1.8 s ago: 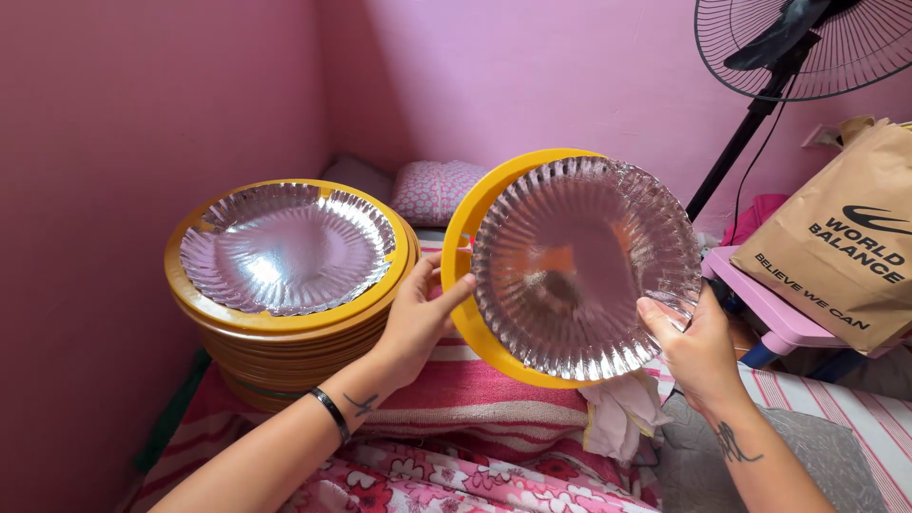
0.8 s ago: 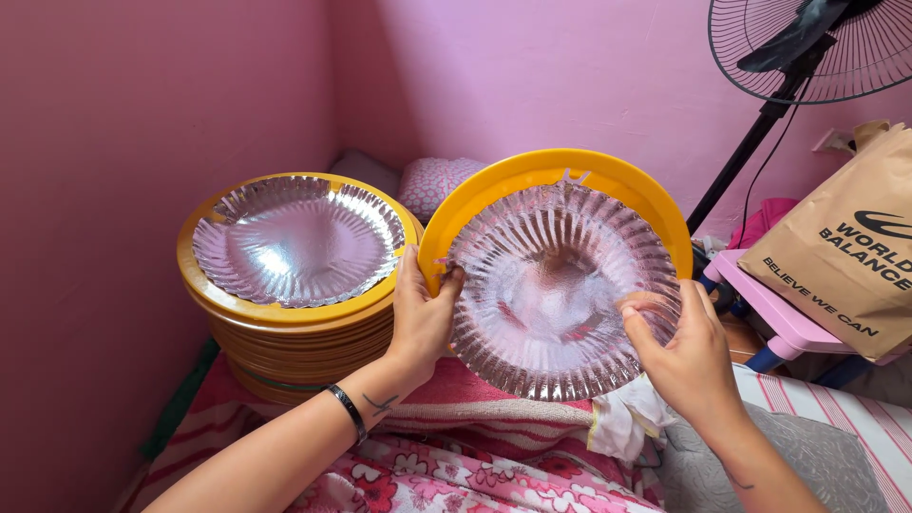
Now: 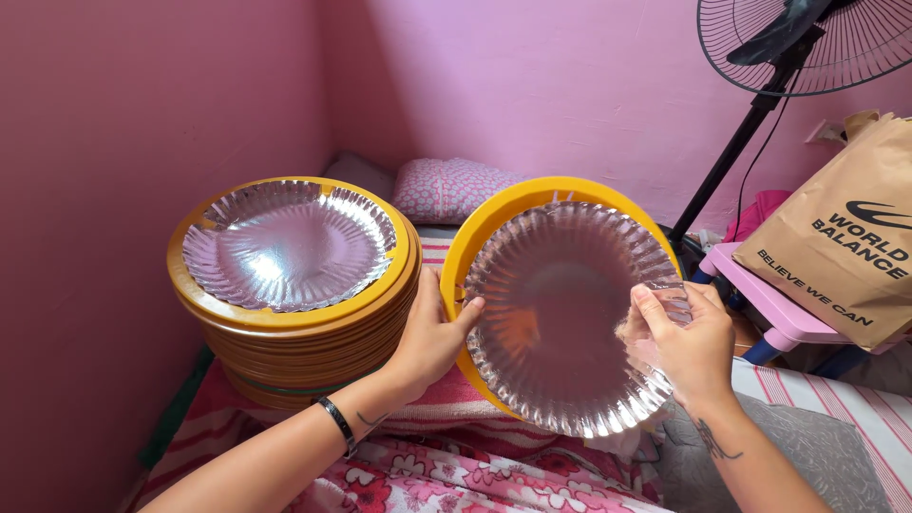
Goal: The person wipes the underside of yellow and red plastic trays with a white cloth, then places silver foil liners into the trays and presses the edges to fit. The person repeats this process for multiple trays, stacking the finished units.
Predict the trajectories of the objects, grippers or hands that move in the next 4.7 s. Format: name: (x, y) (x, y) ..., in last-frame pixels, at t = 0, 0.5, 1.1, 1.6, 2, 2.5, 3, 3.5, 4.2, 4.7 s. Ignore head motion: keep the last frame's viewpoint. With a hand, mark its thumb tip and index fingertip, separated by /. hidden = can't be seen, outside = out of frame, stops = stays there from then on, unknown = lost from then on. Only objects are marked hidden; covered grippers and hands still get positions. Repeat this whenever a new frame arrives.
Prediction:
yellow plastic tray: (561, 299) (559, 289) (543, 361) (545, 354) (536, 367) (554, 362) (552, 375) (554, 408) (558, 408) (552, 382)
silver foil liner: (574, 318) (563, 314) (557, 387) (550, 364) (542, 374) (556, 368) (552, 380) (554, 415) (558, 414) (552, 388)
left hand: (478, 302)/(452, 287) (468, 302)/(447, 280) (497, 304)/(478, 275) (494, 324)/(476, 302) (504, 320)/(499, 302) (497, 300)/(500, 293) (504, 321)/(495, 314) (510, 324)/(501, 325) (511, 312)/(508, 325) (506, 301)/(493, 305)
right hand: (639, 290)/(645, 292) (629, 297)/(633, 296) (601, 313)/(608, 301) (587, 314)/(599, 300) (572, 321)/(588, 302) (612, 311)/(605, 296) (593, 324)/(569, 313) (547, 349)/(539, 335) (528, 337)/(540, 333) (525, 334)/(546, 312)

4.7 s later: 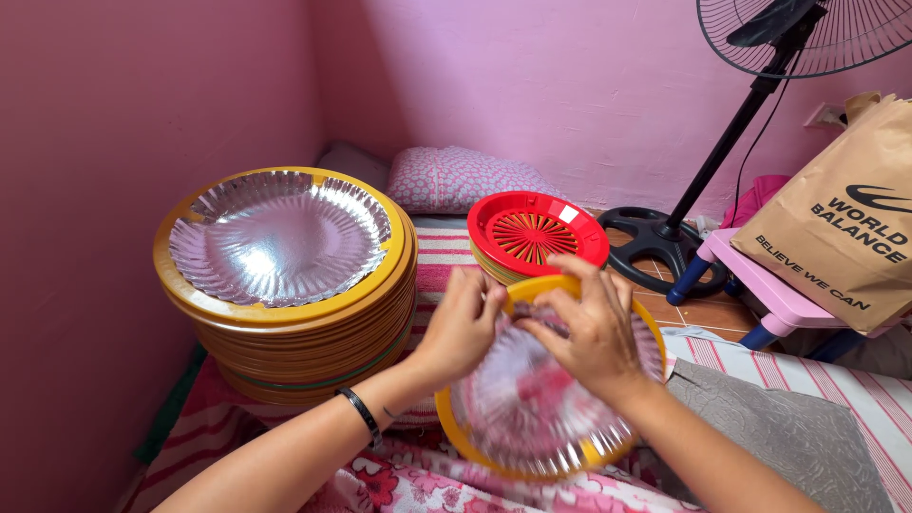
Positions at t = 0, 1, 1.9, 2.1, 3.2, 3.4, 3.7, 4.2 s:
yellow plastic tray: (550, 376) (538, 331) (526, 369) (527, 384) (540, 388) (538, 382) (546, 393) (523, 389)
silver foil liner: (550, 382) (538, 333) (522, 379) (522, 394) (536, 399) (533, 391) (540, 401) (523, 393)
left hand: (503, 294)/(490, 298) (477, 271)/(467, 259) (507, 307)/(501, 302) (502, 308)/(493, 317) (513, 334)/(502, 305) (506, 333)/(504, 303) (503, 335)/(506, 313) (507, 319)/(504, 292)
right hand: (523, 327)/(543, 305) (609, 293)/(604, 267) (526, 336)/(524, 321) (515, 344)/(517, 331) (524, 328)/(542, 322) (525, 326)/(542, 321) (530, 330)/(557, 317) (547, 309)/(563, 291)

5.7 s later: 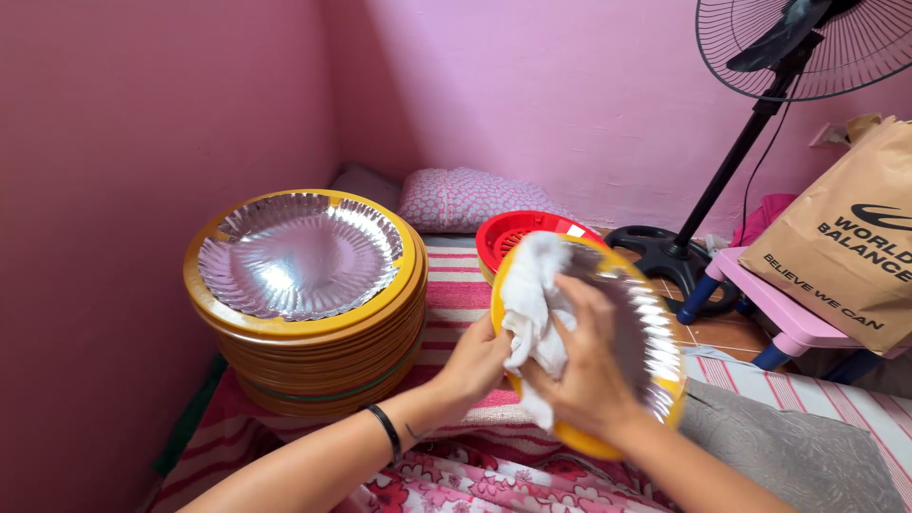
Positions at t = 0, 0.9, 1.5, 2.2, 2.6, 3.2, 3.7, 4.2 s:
yellow plastic tray: (590, 346) (490, 264) (359, 256) (384, 237) (445, 155) (405, 217) (386, 220) (386, 220)
silver foil liner: (610, 336) (493, 262) (358, 252) (384, 233) (444, 150) (405, 213) (387, 217) (387, 217)
tall stack of foil-lined yellow trays: (308, 302) (308, 302) (308, 302) (327, 308) (389, 238) (379, 279) stops
white cloth: (533, 321) (615, 284) (520, 302) (460, 320) (526, 248) (481, 292) (516, 259) (571, 266)
left hand: (515, 325)/(530, 322) (419, 248)/(417, 264) (200, 271)/(221, 286) (238, 267)/(279, 275) (312, 176)/(348, 190) (292, 230)/(324, 238) (281, 230)/(283, 237) (338, 225)/(294, 193)
right hand: (522, 363)/(541, 306) (605, 323)/(605, 283) (535, 280)/(524, 273) (473, 261)/(450, 267) (533, 174)/(505, 188) (486, 255)/(472, 264) (492, 258)/(498, 199) (563, 236)/(554, 220)

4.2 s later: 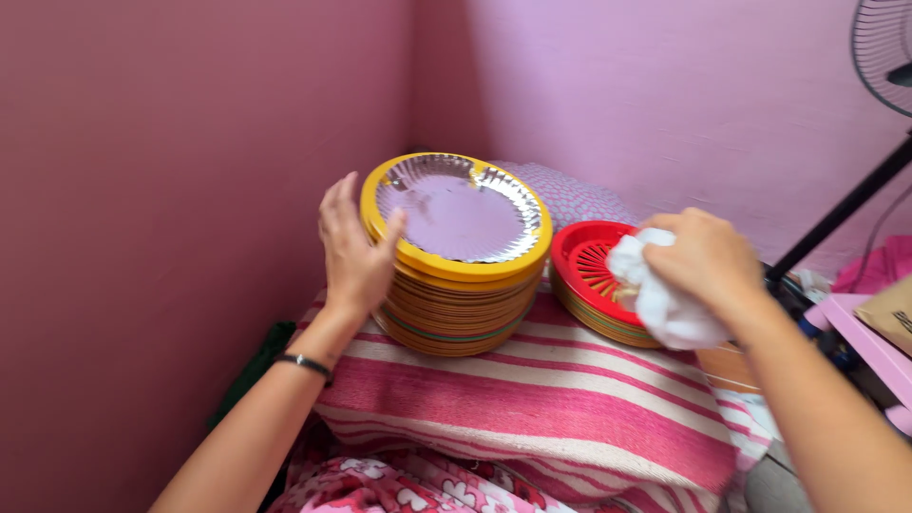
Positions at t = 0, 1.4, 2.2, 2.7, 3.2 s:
white cloth: (663, 292) (666, 457) (862, 393) (753, 372) (648, 435)
red slotted plastic tray: (606, 271) (616, 331) (611, 322) (640, 396) (633, 346)
short stack of unlined yellow trays: (606, 319) (628, 395) (682, 411) stops
left hand: (402, 217)/(357, 175) (544, 343)/(532, 344) (557, 322)/(531, 296) (572, 447)/(581, 398) (574, 431)/(583, 400)
right hand: (656, 255)/(643, 234) (651, 388)/(639, 402) outside/(901, 335) (735, 372)/(813, 319) (617, 429)/(623, 399)

